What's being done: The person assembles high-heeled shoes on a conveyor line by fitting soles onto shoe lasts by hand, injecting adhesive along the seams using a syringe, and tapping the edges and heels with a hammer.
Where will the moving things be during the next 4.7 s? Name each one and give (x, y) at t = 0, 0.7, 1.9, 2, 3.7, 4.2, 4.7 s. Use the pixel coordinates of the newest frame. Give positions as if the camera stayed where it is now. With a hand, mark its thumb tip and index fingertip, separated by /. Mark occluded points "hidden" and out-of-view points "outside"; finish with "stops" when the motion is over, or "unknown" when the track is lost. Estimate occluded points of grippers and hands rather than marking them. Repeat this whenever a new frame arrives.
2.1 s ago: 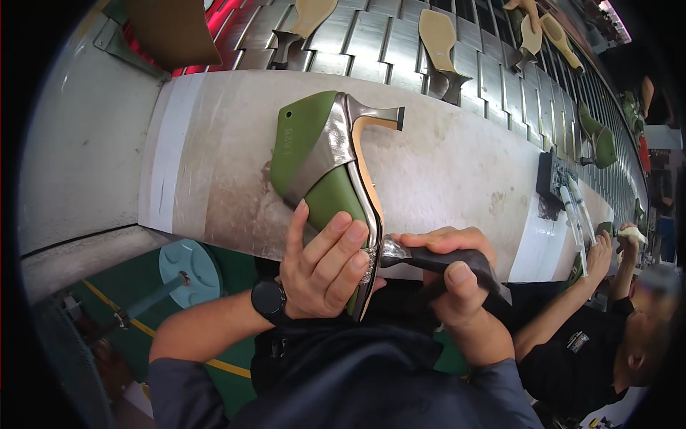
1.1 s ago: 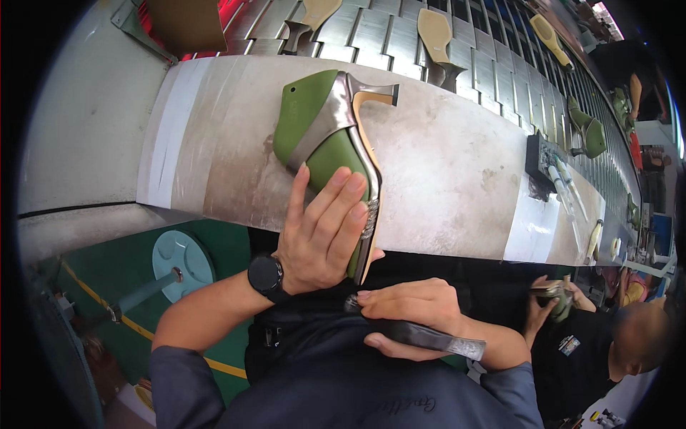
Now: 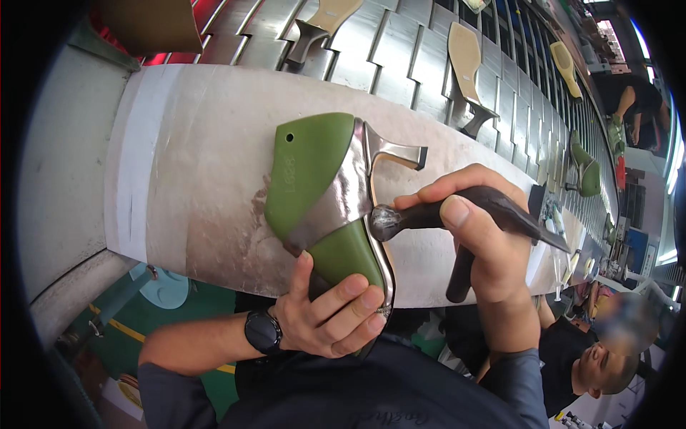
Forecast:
green last with silver high-heeled shoe: (334, 214) (337, 209) (311, 277) (321, 303) (449, 44) stops
dark metal cobbler's hammer: (466, 212) (466, 185) (443, 269) stops
tan sole with silver heel: (327, 19) (327, 19) (327, 19) (327, 19) outside (351, 90) (354, 183)
left hand: (373, 316)/(378, 312) (369, 302)/(381, 298) (129, 326)/(186, 239) (138, 350)/(203, 259) (302, 22)/(284, 13) (295, 120)/(294, 88) (299, 224)/(315, 204)
right hand: (442, 201)/(426, 193) (433, 173)/(415, 174) (468, 265)/(404, 242) (461, 268)/(390, 255) unknown

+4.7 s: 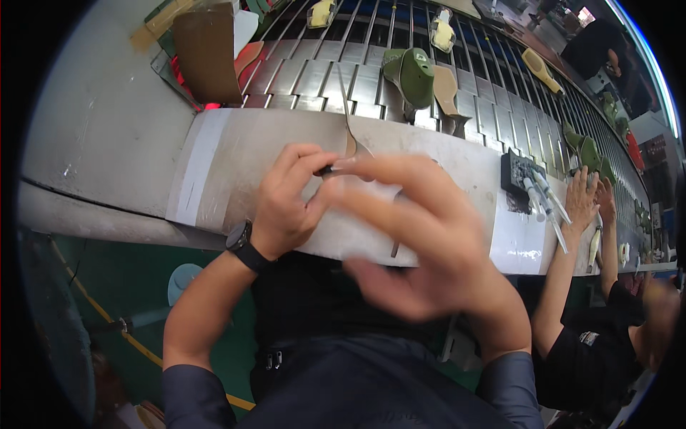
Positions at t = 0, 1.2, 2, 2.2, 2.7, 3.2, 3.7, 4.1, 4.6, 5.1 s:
tan sole with silver heel: (349, 131) (365, 93) (352, 152) (351, 153) (347, 146) (337, 141) (361, 216) (391, 271) (299, 283) (287, 294)
green last with silver upper: (320, 14) (296, 25) (270, 158) (266, 162) (260, 163) (200, 198) (211, 111) (235, 122) (253, 169) (162, 221)
left hand: (328, 177)/(335, 153) (294, 40)/(279, 31) (237, 198)/(213, 174) (237, 197)/(209, 176) (235, 206)/(209, 187) (149, 225)/(140, 198) (175, 48)/(196, 37) (192, 41)/(226, 26) (204, 158)/(313, 115) (220, 352)/(283, 161)
right hand: (361, 249)/(343, 193) (359, 155)/(364, 138) (368, 202)/(378, 182) (362, 192)/(371, 168) (338, 163)/(356, 196) (327, 166)/(347, 194) (392, 291)/(397, 266) (378, 296)/(368, 287) (297, 310)/(284, 315) (287, 321)/(269, 312)

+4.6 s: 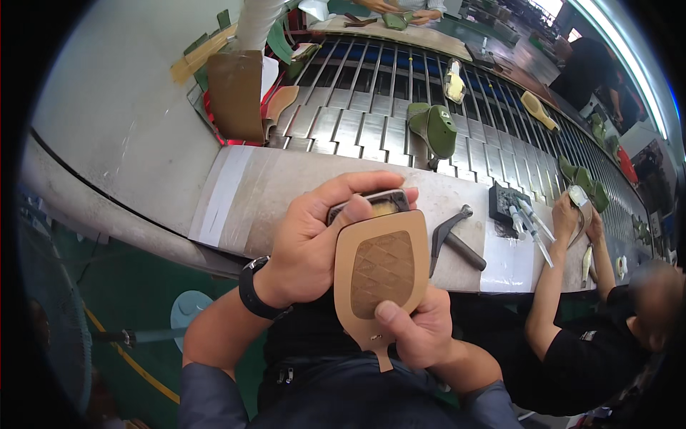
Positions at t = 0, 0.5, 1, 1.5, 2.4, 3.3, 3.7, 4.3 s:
tan sole with silver heel: (379, 281) (367, 288) (359, 291) (355, 296) (385, 260) (336, 285) (290, 307) (242, 288)
green last with silver upper: (370, 206) (349, 233) (348, 242) (344, 247) (337, 258) (318, 245) (275, 263) (271, 253)
left hand: (364, 199)/(395, 174) (366, 309)/(386, 203) (354, 301)/(383, 212) (346, 290)/(381, 221) (325, 171)/(388, 160) (291, 260)/(320, 208) (267, 265)/(254, 249) (245, 243)/(231, 216)
right hand: (378, 299)/(364, 306) (370, 308)/(352, 306) (361, 310)/(346, 316) (357, 322)/(348, 329) (401, 255)/(373, 255) (351, 302)/(343, 315) (299, 333)/(306, 338) (269, 309)/(297, 316)

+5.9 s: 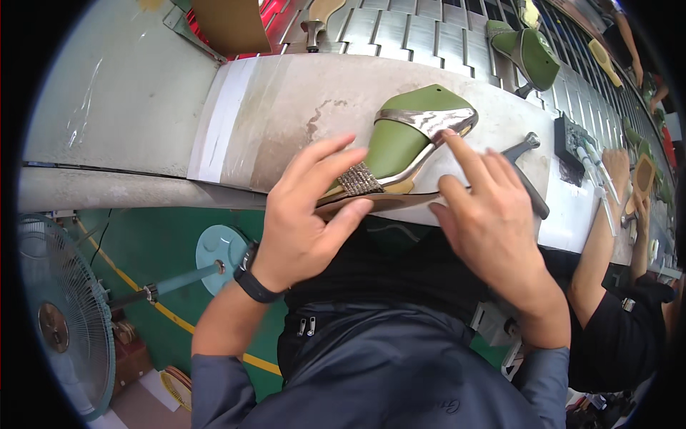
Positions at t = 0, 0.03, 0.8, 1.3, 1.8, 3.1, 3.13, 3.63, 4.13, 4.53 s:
tan sole with silver heel: (399, 201) (406, 200) (418, 210) (402, 200) (392, 193) (365, 79) (364, 78) (359, 145) (366, 160) (396, 164)
green last with silver upper: (399, 148) (405, 145) (390, 185) (376, 177) (367, 172) (362, 69) (361, 68) (336, 134) (344, 149) (364, 152)
left hand: (362, 195)/(367, 149) (371, 193)/(378, 140) (436, 134)/(441, 102) (366, 56)/(425, 108) (368, 55)/(421, 100) (330, 41)/(400, 95) (329, 43)/(400, 95) (312, 33)/(392, 82) (387, 108)/(409, 77) (383, 41)/(418, 79)
right hand: (448, 202)/(454, 186) (463, 198)/(469, 183) (432, 181)/(444, 129) (422, 167)/(422, 129) (417, 153)/(412, 113) (281, 179)/(360, 165) (282, 176)/(361, 162) (446, 110)/(407, 144) (404, 105)/(370, 137) (400, 85)/(425, 129)

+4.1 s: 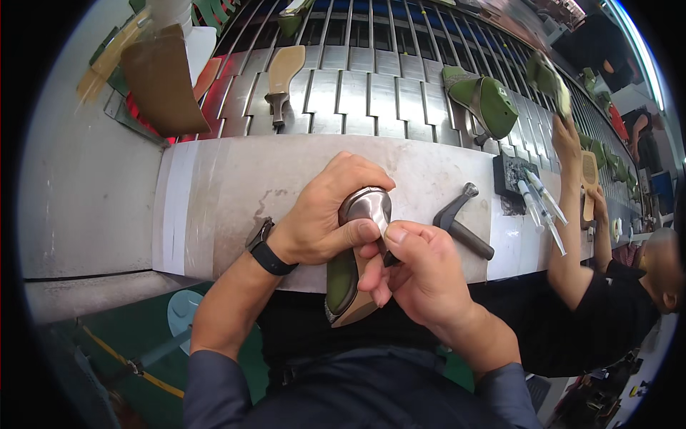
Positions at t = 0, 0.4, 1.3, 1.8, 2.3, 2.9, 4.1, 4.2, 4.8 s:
tan sole with silver heel: (363, 273) (379, 258) (371, 242) (365, 245) (364, 248) (359, 238) (328, 267) (328, 267) (319, 271)
green last with silver upper: (343, 266) (350, 250) (339, 249) (333, 251) (333, 252) (329, 250) (326, 237) (325, 237) (312, 240)
left hand: (380, 235)/(385, 180) (356, 138)/(386, 164) (351, 144)/(366, 139) (349, 144)/(360, 140) (346, 143)/(356, 141) (341, 145)/(354, 146) (325, 285)/(300, 243) stops
right hand: (390, 223)/(361, 248) (380, 194)/(402, 227) (358, 191)/(382, 187) (338, 200)/(359, 198) (341, 213)/(355, 192) (345, 255)/(354, 216) (354, 245)/(359, 207) (355, 244)/(359, 206) (332, 272)/(320, 226)

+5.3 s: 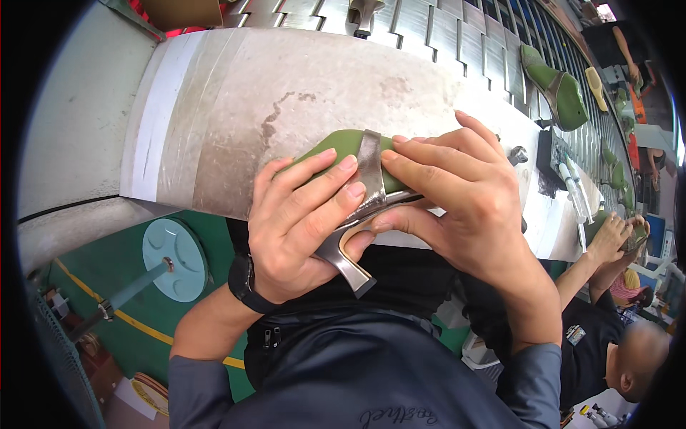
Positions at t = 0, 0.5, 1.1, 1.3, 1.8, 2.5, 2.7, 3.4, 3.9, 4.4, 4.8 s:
dark metal cobbler's hammer: (517, 161) (517, 161) (517, 161) (517, 161) (499, 183) (549, 176) (548, 162) (549, 87) (514, 195) (465, 240) (428, 254)
tan sole with silver heel: (359, 227) (368, 231) (416, 187) (415, 187) (434, 169) (455, 146) (460, 124) (451, 131) (447, 139) (418, 167) (402, 181)
green last with silver upper: (367, 172) (364, 172) (405, 157) (408, 157) (414, 146) (433, 145) (436, 144) (429, 134) (431, 141) (411, 145) (399, 145)
left hand: (366, 228)/(358, 182) (380, 240)/(361, 185) (397, 195)/(395, 117) (395, 189)/(404, 123) (409, 172)/(410, 96) (432, 171)/(474, 90) (426, 177)/(472, 93) (415, 183)/(453, 87) (416, 181)/(443, 79) (404, 186)/(433, 81) (381, 156)/(387, 106)
right hand: (387, 219)/(393, 154) (386, 228)/(394, 161) (431, 184)/(441, 118) (429, 182)/(439, 124) (498, 179)/(519, 153) (514, 158)/(497, 137) (505, 162)/(496, 137) (506, 79)/(495, 74) (461, 202)/(479, 162) (413, 228)/(436, 194) (394, 252)/(408, 216)

